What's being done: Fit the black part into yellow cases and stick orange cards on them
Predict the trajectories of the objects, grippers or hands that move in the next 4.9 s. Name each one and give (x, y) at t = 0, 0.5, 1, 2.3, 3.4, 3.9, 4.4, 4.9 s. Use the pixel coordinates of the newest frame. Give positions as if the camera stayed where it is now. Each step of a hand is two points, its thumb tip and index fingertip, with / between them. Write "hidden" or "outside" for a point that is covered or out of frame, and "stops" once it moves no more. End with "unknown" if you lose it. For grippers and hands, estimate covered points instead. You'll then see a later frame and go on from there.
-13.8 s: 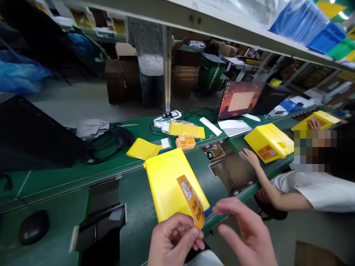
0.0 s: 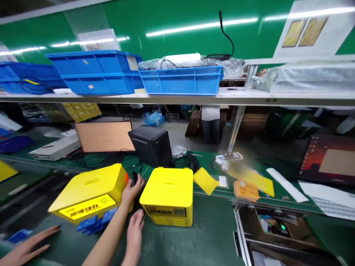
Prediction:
yellow plastic case with blue edge: (169, 196) (195, 205) (217, 213) (214, 216) (221, 235) (221, 235) (221, 235) (226, 239)
small round yellow sticker: hidden hidden hidden hidden (223, 180) (217, 250) hidden hidden

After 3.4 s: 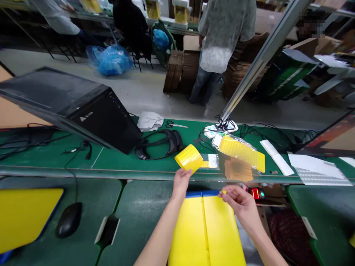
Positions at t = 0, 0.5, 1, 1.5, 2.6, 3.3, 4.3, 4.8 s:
yellow plastic case with blue edge: (205, 231) (205, 231) (205, 231) (213, 237) stops
curled sheet of yellow stickers: (189, 158) (195, 165) stops
small round yellow sticker: (224, 192) outside hidden hidden hidden hidden hidden hidden
left hand: (189, 168)/(185, 167) outside outside outside/(174, 262) outside/(174, 260) stops
right hand: (222, 194)/(223, 191) outside outside outside outside outside stops

